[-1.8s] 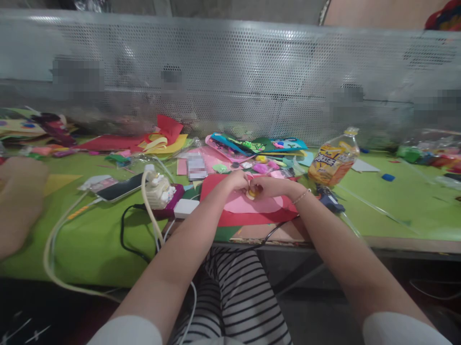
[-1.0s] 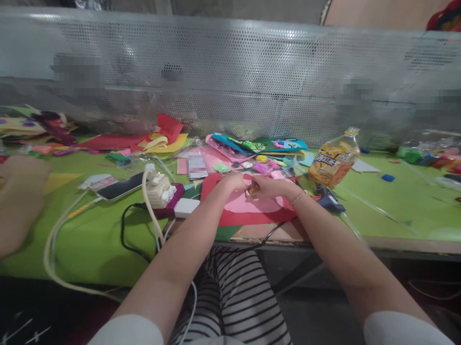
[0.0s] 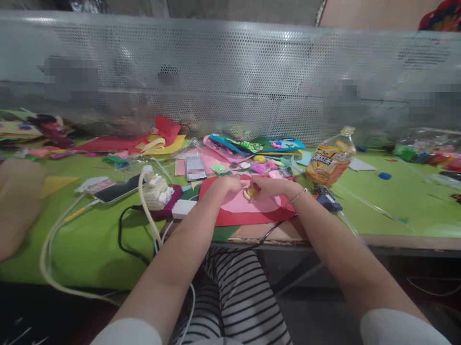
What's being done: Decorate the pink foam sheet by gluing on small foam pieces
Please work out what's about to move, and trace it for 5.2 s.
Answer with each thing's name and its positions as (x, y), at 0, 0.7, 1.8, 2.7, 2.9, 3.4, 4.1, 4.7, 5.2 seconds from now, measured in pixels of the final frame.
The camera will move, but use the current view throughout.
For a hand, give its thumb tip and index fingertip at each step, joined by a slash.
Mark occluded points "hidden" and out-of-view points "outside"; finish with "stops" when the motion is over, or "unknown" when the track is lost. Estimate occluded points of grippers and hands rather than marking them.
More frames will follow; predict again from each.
right hand: (251, 202)/(254, 191) (246, 195)/(251, 192) (248, 185)/(249, 188) (252, 182)/(249, 178) (250, 183)/(249, 177) (250, 176)/(253, 167) (257, 163)/(258, 157) (253, 165)/(252, 161) (251, 165)/(253, 163)

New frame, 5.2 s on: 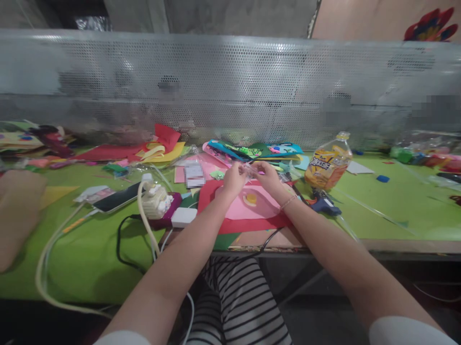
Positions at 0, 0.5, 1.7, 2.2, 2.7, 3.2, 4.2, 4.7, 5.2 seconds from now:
small clear plastic bag of white pieces: (247, 172) (247, 174) (250, 173) (248, 176) (247, 178) (247, 177) (247, 180) (255, 176) (261, 170)
left hand: (246, 174)/(244, 171) (240, 169)/(239, 166) (248, 169)/(249, 167) (248, 171)/(248, 172) (247, 172)/(249, 172) (248, 173)/(250, 172) (249, 173)/(246, 178) (252, 166)/(253, 168) (257, 169)/(251, 173)

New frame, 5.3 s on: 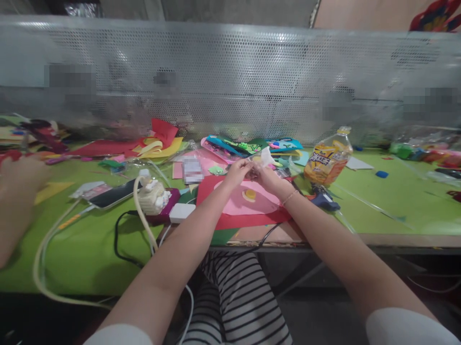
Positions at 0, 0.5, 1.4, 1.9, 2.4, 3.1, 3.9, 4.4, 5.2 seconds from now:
small clear plastic bag of white pieces: (263, 159) (264, 159) (254, 156) (255, 156) (245, 168) (236, 163) stops
right hand: (249, 165)/(252, 168) (251, 164)/(253, 166) (257, 155)/(255, 163) (253, 160)/(254, 165) (251, 163)/(253, 164) (247, 186)/(252, 189) (265, 167)/(264, 172) (252, 168)/(258, 177) (288, 168)/(284, 169)

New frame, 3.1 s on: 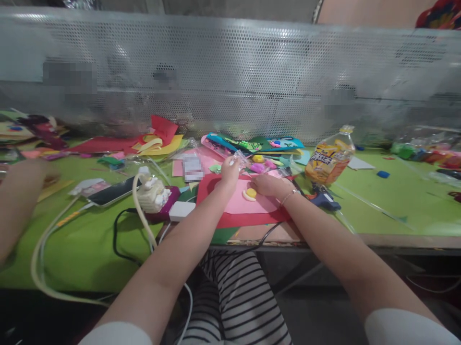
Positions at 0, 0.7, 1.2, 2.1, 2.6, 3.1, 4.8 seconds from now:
small clear plastic bag of white pieces: (237, 161) (237, 161) (237, 160) (238, 161) (239, 162) (245, 167) (251, 166)
right hand: (248, 184)/(252, 188) (266, 166)/(265, 171) (253, 166)/(259, 176) (289, 167)/(285, 168) (264, 166)/(257, 164) (257, 168)/(251, 168) (254, 168)/(252, 168)

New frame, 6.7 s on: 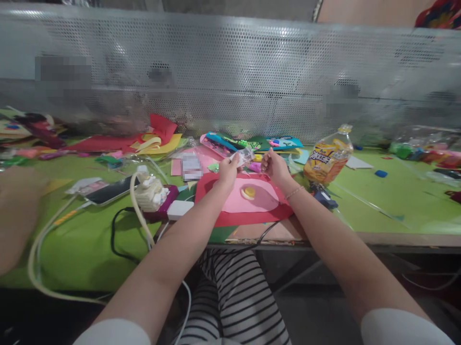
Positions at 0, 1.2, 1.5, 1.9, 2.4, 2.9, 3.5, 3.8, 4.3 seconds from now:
right hand: (269, 145)/(268, 160) (255, 159)/(258, 158) (257, 156)/(258, 158) (256, 155)/(258, 158) (244, 184)/(243, 186) (243, 184)/(241, 190) (239, 178)/(238, 189) (240, 177)/(239, 187) (241, 176)/(242, 184)

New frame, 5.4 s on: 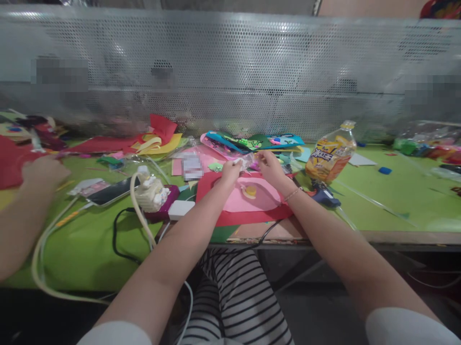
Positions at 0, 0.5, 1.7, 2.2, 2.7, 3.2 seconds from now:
left hand: (243, 160)/(241, 166) (246, 171)/(247, 167) (235, 164)/(236, 165) unknown
right hand: (260, 162)/(254, 160) (252, 169)/(248, 170) (249, 164)/(258, 163) (251, 157)/(257, 169) (248, 163)/(249, 162) (247, 167)/(250, 175)

